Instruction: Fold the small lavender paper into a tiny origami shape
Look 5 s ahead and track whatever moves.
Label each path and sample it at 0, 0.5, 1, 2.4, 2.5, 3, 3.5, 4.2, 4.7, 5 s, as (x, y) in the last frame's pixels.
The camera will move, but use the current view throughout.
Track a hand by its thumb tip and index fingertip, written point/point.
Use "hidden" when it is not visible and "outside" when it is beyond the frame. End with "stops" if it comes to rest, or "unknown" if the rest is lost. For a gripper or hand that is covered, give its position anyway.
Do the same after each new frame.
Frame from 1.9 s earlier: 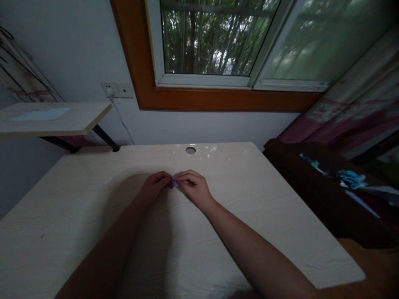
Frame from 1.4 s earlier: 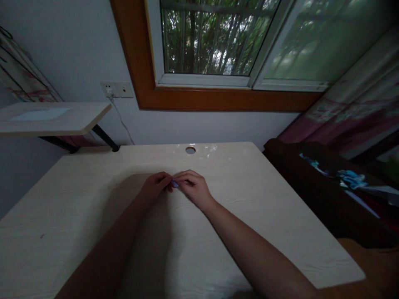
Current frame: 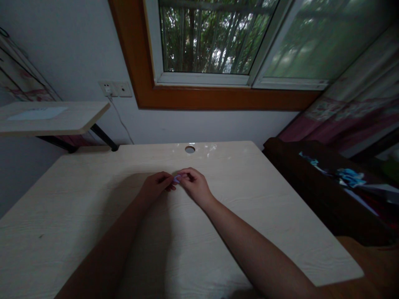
left hand: (174, 178)/(174, 182) (176, 182)/(176, 184) (176, 182)/(175, 183) (169, 175)/(167, 175) (169, 175)/(167, 174) (171, 178)/(169, 175) stops

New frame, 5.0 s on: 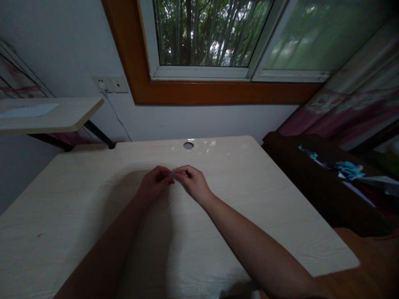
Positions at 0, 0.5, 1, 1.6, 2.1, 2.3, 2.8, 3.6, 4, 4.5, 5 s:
right hand: (176, 175)/(176, 174) (176, 175)/(177, 170) (176, 175)/(178, 171) (176, 175)/(178, 171) (178, 174)/(180, 171) (179, 173)/(180, 169) (175, 178)/(176, 171) (179, 172)/(180, 168) stops

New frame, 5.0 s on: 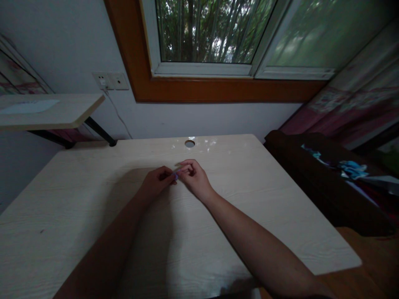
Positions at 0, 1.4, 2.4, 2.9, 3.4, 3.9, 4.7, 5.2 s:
left hand: (176, 177)/(173, 177) (171, 172)/(170, 172) (170, 173)/(167, 176) (167, 170)/(166, 174) (169, 173)/(167, 177) (172, 175)/(171, 180) (174, 175)/(174, 183) (173, 175)/(174, 183)
right hand: (179, 173)/(182, 165) (178, 173)/(177, 173) (178, 175)/(176, 176) (178, 172)/(176, 171) (179, 171)/(177, 173) (178, 172)/(177, 175) (180, 169)/(180, 173) (180, 169)/(181, 172)

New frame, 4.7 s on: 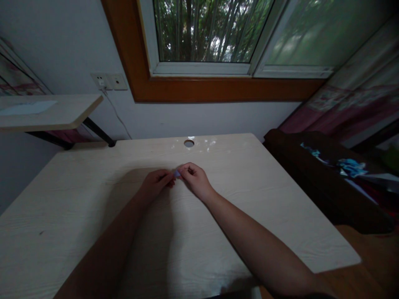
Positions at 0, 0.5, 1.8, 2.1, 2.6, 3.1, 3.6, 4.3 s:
right hand: (180, 169)/(180, 173) (180, 169)/(180, 172) (178, 173)/(177, 176) (178, 172)/(177, 175) (179, 173)/(178, 175) (179, 172)/(179, 175) (177, 174)/(175, 175) (176, 173)/(174, 179)

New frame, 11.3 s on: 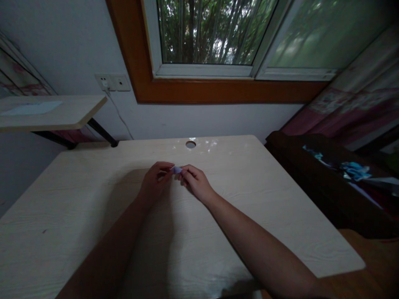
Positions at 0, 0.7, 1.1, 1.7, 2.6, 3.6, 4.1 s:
right hand: (183, 171)/(179, 175) (183, 171)/(178, 173) (177, 177)/(175, 173) stops

